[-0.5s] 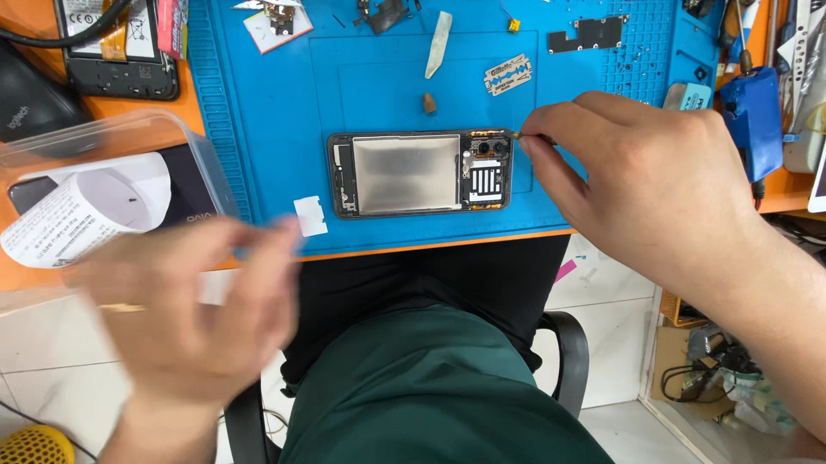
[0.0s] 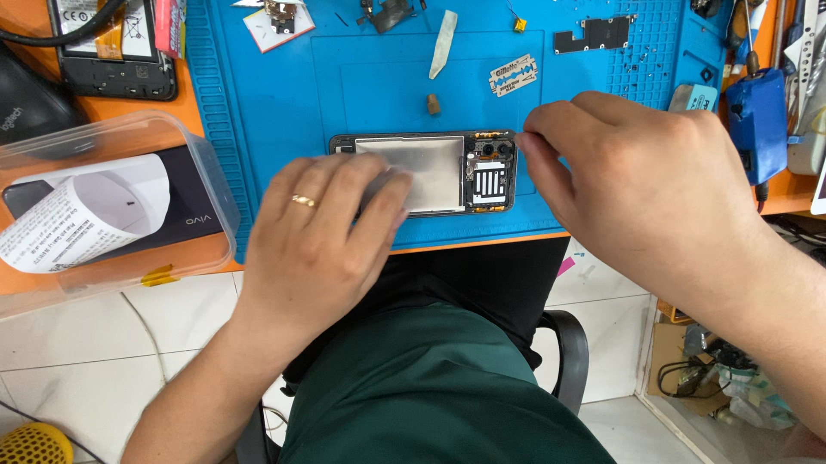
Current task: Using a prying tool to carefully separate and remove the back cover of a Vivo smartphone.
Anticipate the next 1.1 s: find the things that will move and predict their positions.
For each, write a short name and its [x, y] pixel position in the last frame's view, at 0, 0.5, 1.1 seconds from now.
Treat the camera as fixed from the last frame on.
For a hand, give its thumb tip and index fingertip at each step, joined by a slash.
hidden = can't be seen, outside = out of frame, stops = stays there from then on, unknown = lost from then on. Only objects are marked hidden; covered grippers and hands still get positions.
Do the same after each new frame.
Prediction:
thin prying tool with yellowish handle: [532, 138] [602, 86] [616, 75]
left hand: [398, 202]/[402, 185] [431, 211]/[434, 165] [481, 126]/[470, 122]
right hand: [528, 142]/[547, 152] [559, 157]/[529, 128] [539, 151]/[530, 127]

